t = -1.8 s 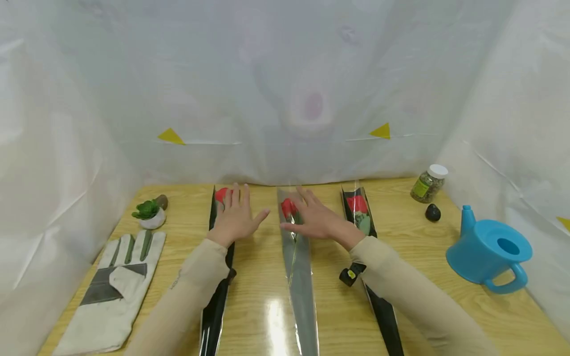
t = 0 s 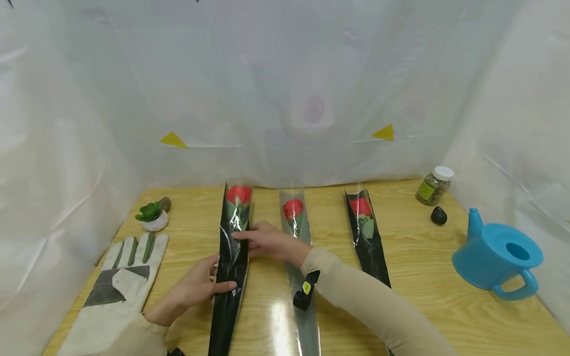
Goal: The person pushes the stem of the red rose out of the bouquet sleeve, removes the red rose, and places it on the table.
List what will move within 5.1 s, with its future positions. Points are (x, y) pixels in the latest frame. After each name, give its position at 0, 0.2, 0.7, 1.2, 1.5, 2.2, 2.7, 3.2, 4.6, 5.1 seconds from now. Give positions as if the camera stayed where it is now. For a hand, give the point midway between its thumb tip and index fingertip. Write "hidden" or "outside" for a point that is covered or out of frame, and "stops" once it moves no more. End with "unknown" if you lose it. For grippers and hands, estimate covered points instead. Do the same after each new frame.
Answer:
red rose: (236, 222) (248, 217) (258, 207) (259, 207) (260, 201) (261, 198) (255, 197) (268, 197) (295, 187) (310, 181)
black bouquet sleeve: (231, 269) (238, 258) (245, 244) (246, 241) (248, 238) (251, 238) (250, 236) (255, 231) (275, 217) (288, 214)
left hand: (239, 269) (244, 266) (247, 272) (250, 270) (251, 268) (253, 265) (255, 261) (253, 259) (245, 266) (263, 261)
right hand: (237, 236) (242, 220) (258, 195) (264, 200) (267, 201) (265, 209) (262, 204) (265, 211) (304, 186) (311, 186)

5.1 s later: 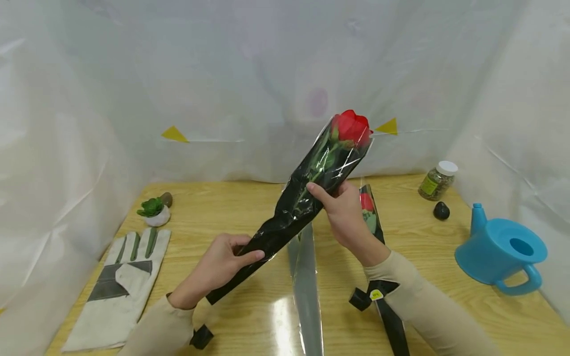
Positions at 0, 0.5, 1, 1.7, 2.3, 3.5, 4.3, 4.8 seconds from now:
red rose: (315, 179) (311, 178) (312, 179) (323, 167) (318, 176) (325, 177) (332, 174) (326, 168)
black bouquet sleeve: (292, 212) (289, 212) (287, 213) (288, 212) (288, 212) (288, 218) (285, 221) (281, 231)
right hand: (313, 182) (302, 197) (294, 205) (303, 193) (309, 188) (294, 210) (299, 202) (290, 212)

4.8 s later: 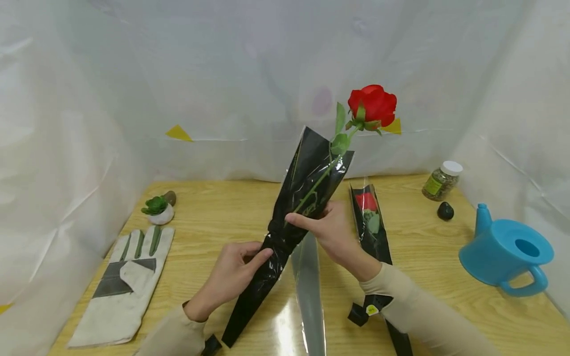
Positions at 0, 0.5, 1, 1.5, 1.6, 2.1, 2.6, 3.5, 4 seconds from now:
red rose: (330, 167) (324, 159) (334, 158) (313, 147) (310, 147) (327, 152) (301, 158) (329, 185) (360, 173)
black bouquet sleeve: (285, 229) (283, 238) (281, 239) (276, 245) (277, 246) (277, 246) (275, 257) (279, 263) (277, 271)
left hand: (275, 256) (283, 251) (267, 267) (274, 262) (274, 261) (276, 253) (282, 247) (278, 274) (270, 285)
right hand: (294, 211) (286, 220) (297, 208) (285, 223) (285, 224) (289, 215) (281, 229) (335, 175) (375, 159)

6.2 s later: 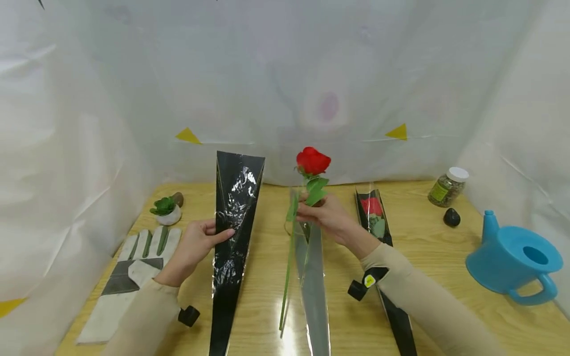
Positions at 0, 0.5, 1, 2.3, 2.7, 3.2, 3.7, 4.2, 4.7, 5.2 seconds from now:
red rose: (294, 222) (270, 252) (264, 257) (264, 233) stops
black bouquet sleeve: (232, 247) (229, 258) (222, 264) (224, 259) stops
red rose: hidden hidden hidden (307, 245) (307, 245) (310, 241) (317, 218) (331, 207) (339, 202) (339, 197)
gray translucent bouquet sleeve: (312, 271) (312, 271) (312, 271) (312, 271) (312, 271) (311, 269) (304, 256) (311, 241) (317, 226) (316, 219)
left hand: (236, 231) (233, 225) (222, 228) (293, 249) (293, 254) (300, 259) (311, 268) (307, 267) (294, 266) (294, 258)
right hand: (301, 203) (272, 233) (265, 235) (320, 208) (316, 223) (315, 232) (326, 207) (338, 188) (348, 183) (335, 188)

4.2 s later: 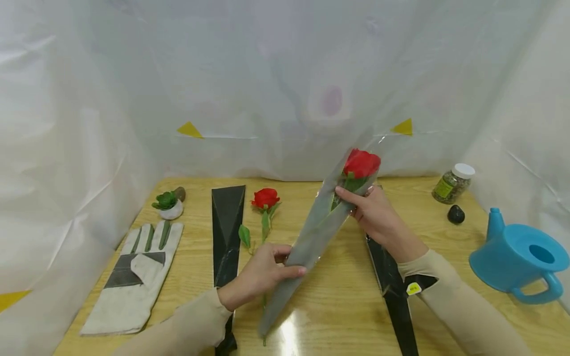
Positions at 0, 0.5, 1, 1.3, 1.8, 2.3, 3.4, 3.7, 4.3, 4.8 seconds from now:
red rose: (333, 205) (342, 199) (342, 195) (339, 191) (346, 190) (360, 180) (358, 181) (360, 183) (379, 170) (376, 165)
gray translucent bouquet sleeve: (313, 238) (319, 224) (318, 216) (314, 214) (320, 212) (329, 212) (320, 213) (321, 213) (327, 212) (324, 216)
left hand: (309, 265) (295, 263) (295, 255) (299, 253) (297, 255) (289, 265) (296, 259) (297, 259) (292, 269) (297, 263)
right hand: (341, 185) (351, 180) (338, 186) (329, 192) (337, 187) (351, 181) (327, 202) (326, 205) (346, 191) (345, 189)

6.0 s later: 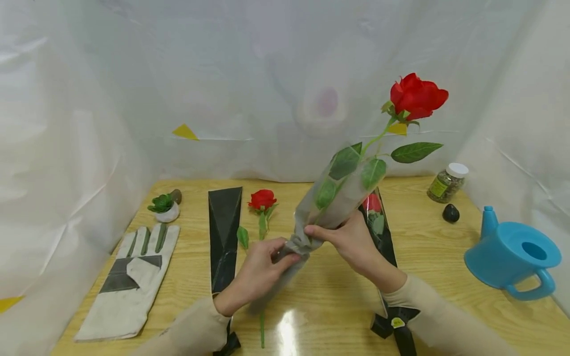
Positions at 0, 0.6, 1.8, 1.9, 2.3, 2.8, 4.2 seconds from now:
red rose: (359, 158) (379, 145) (360, 147) (359, 148) (363, 136) (353, 143) (404, 165)
gray translucent bouquet sleeve: (309, 225) (313, 226) (306, 233) (306, 233) (310, 241) (303, 247) (304, 263)
left hand: (304, 256) (299, 264) (307, 253) (308, 253) (312, 263) (311, 248) (298, 286)
right hand: (314, 216) (330, 196) (312, 217) (313, 216) (319, 212) (311, 219) (423, 154)

